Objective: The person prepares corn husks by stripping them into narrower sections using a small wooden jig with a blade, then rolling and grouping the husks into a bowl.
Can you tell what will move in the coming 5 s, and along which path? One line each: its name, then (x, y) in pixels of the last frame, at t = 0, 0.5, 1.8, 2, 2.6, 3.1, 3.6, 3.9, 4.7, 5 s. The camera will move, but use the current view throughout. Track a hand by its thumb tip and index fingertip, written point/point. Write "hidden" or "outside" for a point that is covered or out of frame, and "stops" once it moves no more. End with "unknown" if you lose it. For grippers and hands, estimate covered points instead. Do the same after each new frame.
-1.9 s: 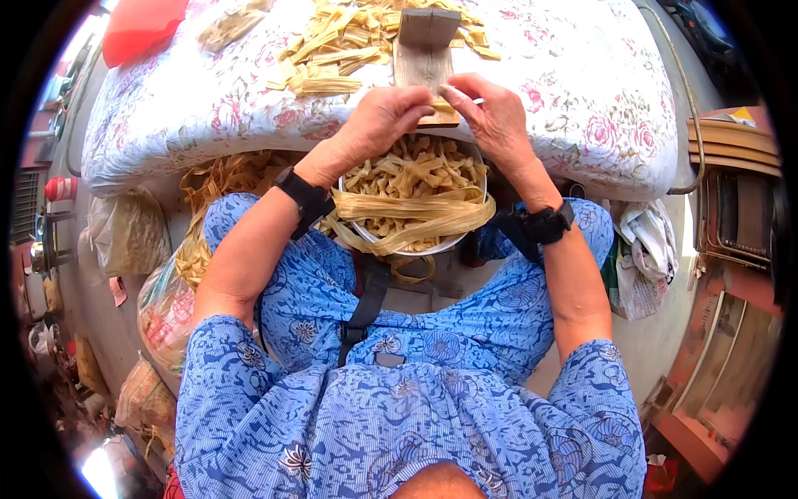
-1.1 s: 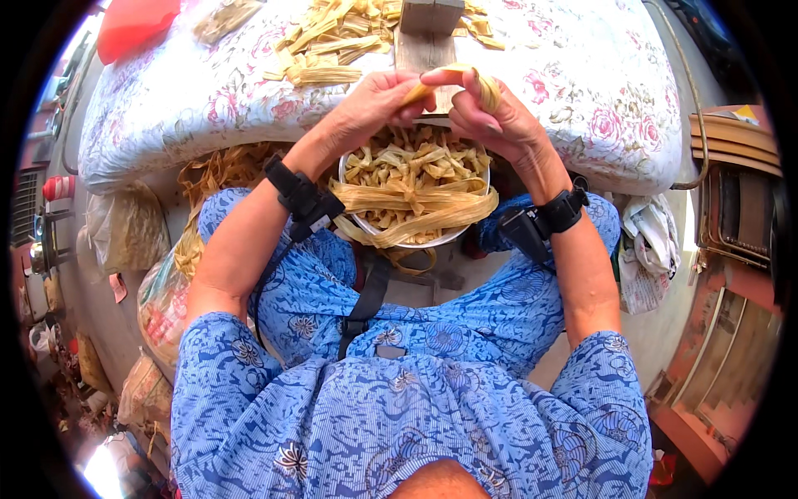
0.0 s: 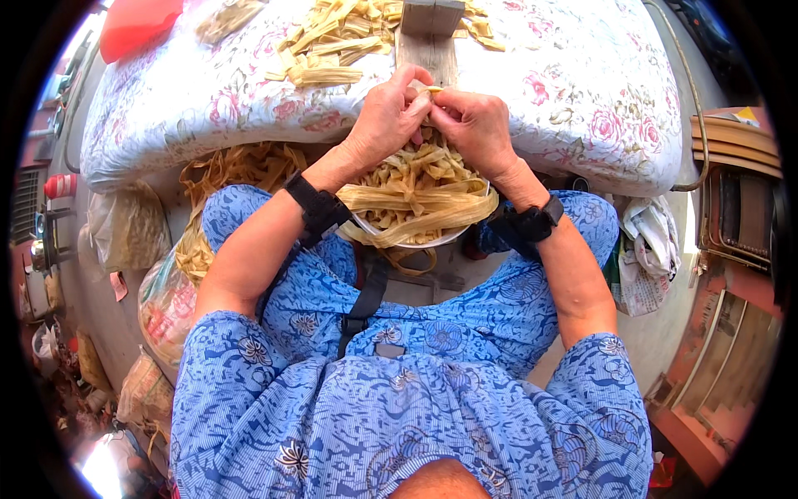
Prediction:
long pale yellow husk strip: (430, 95) (448, 86) (435, 91) (434, 93) (433, 88) (422, 93) (431, 113) (431, 111) (421, 114) (413, 98)
left hand: (430, 97)/(429, 92) (427, 96)/(438, 106) (424, 101)/(442, 79) (423, 103)/(436, 89) (422, 95)/(425, 84) (416, 92)/(427, 88) (417, 107)/(431, 98) (422, 103)/(428, 100) (411, 109)/(413, 115) (386, 95)/(387, 105)
right hand: (434, 108)/(434, 107) (487, 60)/(481, 65) (451, 82)/(448, 96) (445, 82)/(442, 94) (436, 95)/(441, 75) (432, 111)/(434, 95) (442, 117)/(438, 105) (436, 118)/(435, 103) (435, 123)/(433, 110) (447, 113)/(440, 96)

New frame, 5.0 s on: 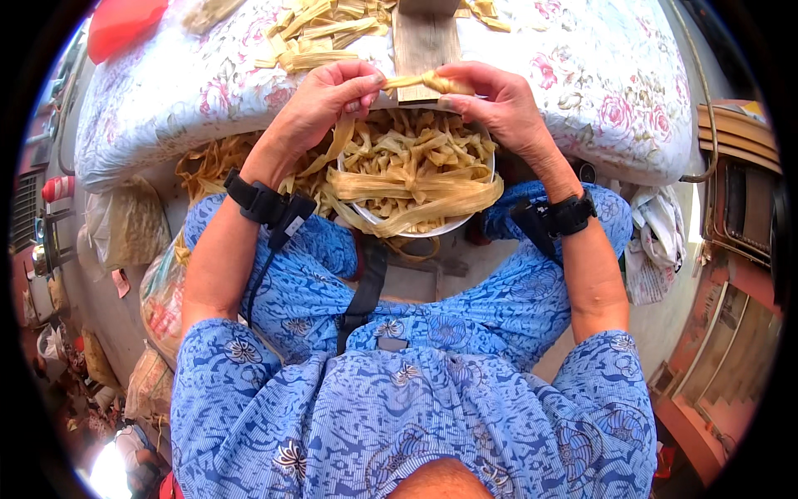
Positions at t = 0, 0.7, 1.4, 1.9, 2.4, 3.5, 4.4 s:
long pale yellow husk strip: (411, 82) (435, 66) (440, 54) (407, 30) (435, 93) (433, 97) (432, 81)
left hand: (381, 80)/(383, 91) (403, 76)/(413, 86) (409, 60)/(416, 71) (393, 25)/(391, 31) (430, 96)/(429, 100) (449, 117)/(455, 132) (432, 88)/(431, 83)
right hand: (449, 99)/(441, 81) (494, 51)/(479, 56) (471, 41)/(471, 46) (450, 23)/(455, 31) (454, 95)/(453, 81) (430, 93)/(425, 81) (441, 89)/(439, 87)

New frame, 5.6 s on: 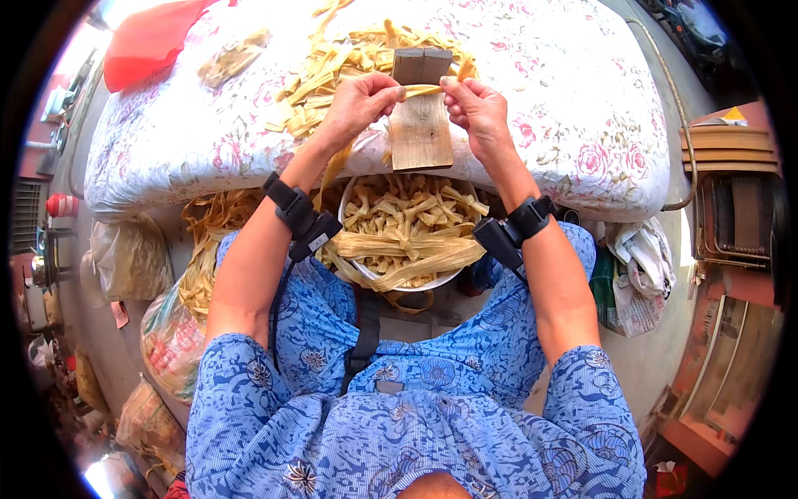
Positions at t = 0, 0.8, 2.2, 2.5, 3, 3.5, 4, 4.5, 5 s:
long pale yellow husk strip: (420, 90) (429, 160) (417, 171) (425, 146) (421, 154) (430, 140) (418, 86) (421, 135) (413, 176)
left hand: (402, 91)/(404, 101) (427, 159)/(428, 157) (435, 173)/(441, 183) (414, 139)/(426, 147) (417, 144)/(415, 136) (415, 154)/(421, 162) (400, 90)/(401, 96) (413, 143)/(408, 137) (407, 149)/(406, 150)
right hand: (446, 82)/(450, 91) (436, 146)/(431, 156) (416, 174)/(410, 163) (426, 148)/(428, 146) (437, 144)/(436, 141) (422, 144)/(419, 142) (441, 82)/(444, 90) (437, 132)/(445, 131) (420, 176)/(408, 185)

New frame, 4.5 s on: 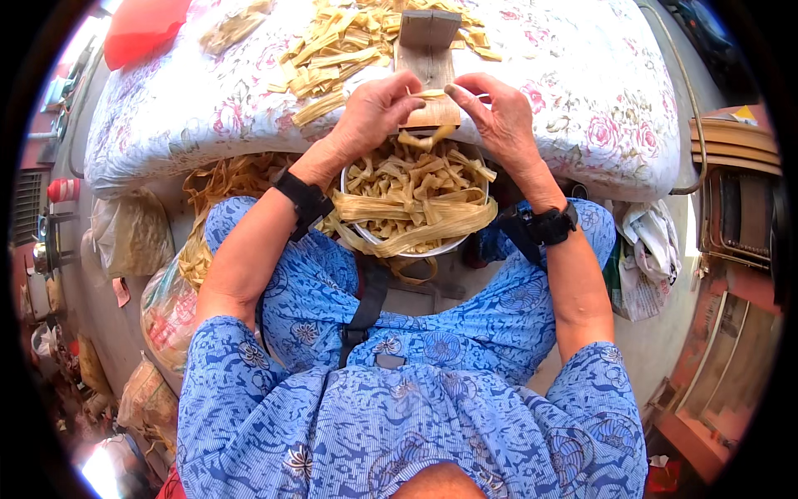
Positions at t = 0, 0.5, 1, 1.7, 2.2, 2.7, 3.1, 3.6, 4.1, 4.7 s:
long pale yellow husk strip: (430, 95) (421, 134) (421, 118) (428, 106) (447, 90) (433, 86) (408, 59) (436, 109) (439, 118) (437, 110)
left hand: (422, 102)/(417, 97) (415, 106)/(414, 108) (438, 126)/(447, 133) (437, 108)/(427, 100) (425, 93)/(431, 107) (411, 87)/(409, 105) (401, 54)/(401, 61) (433, 114)/(429, 112) (423, 123)/(424, 114) (427, 107)/(438, 120)
right hand: (447, 92)/(455, 92) (428, 133)/(415, 143) (430, 117)/(425, 115) (429, 112)/(432, 114) (485, 70)/(481, 72) (458, 72)/(457, 77) (445, 54)/(445, 61) (446, 101)/(442, 103) (453, 108)/(454, 124) (440, 108)/(409, 118)

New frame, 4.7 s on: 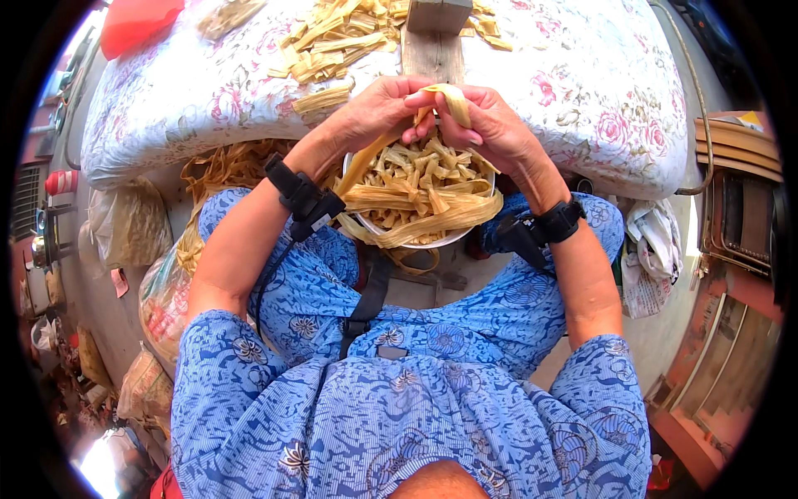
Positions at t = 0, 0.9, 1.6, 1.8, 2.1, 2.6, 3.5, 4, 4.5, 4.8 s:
long pale yellow husk strip: (445, 99) (443, 86) (439, 81) (440, 90) (442, 62) (408, 40) (446, 114) (448, 110) (435, 122) (443, 96)
left hand: (435, 94)/(445, 108) (439, 87)/(444, 105) (425, 88)/(430, 107) (428, 92)/(431, 107) (426, 67)/(427, 77) (402, 43)/(405, 51) (425, 110)/(430, 102) (425, 94)/(433, 108) (445, 133)/(445, 137) (436, 98)/(439, 108)
right hand: (450, 97)/(416, 106) (440, 97)/(438, 97) (475, 67)/(468, 66) (443, 83)/(440, 82) (475, 51)/(476, 58) (455, 56)/(457, 69) (450, 103)/(446, 125) (432, 117)/(412, 135) (430, 131)/(425, 115) (436, 101)/(440, 91)

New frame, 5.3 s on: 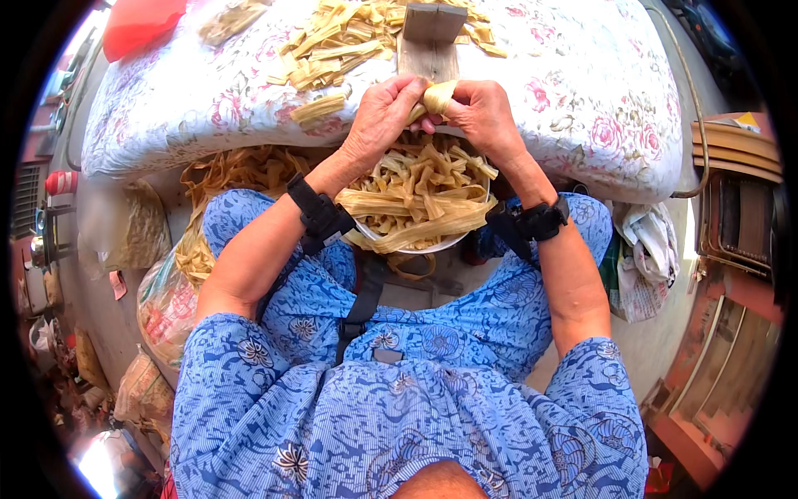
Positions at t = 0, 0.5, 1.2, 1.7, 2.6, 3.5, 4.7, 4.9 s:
long pale yellow husk strip: (435, 99) (422, 105) (442, 94) (448, 87) (431, 42) hidden hidden hidden
wide golden husk strip: (425, 230) (425, 230) (425, 230) (425, 230) (425, 230) (425, 230) (431, 169) (416, 153)
left hand: (428, 87)/(436, 98) (426, 92)/(430, 94) (410, 107)/(418, 121) (420, 93)/(422, 107) (414, 38)/(417, 36) (402, 190)/(399, 184) (395, 165)/(398, 162) (369, 153)/(373, 139)
right hand: (434, 95)/(435, 109) (436, 97)/(432, 92) (457, 89)/(446, 85) (479, 69)/(479, 73) (456, 39)/(454, 43) (452, 161)/(454, 159) (462, 167)/(466, 168) (463, 155)/(459, 154)

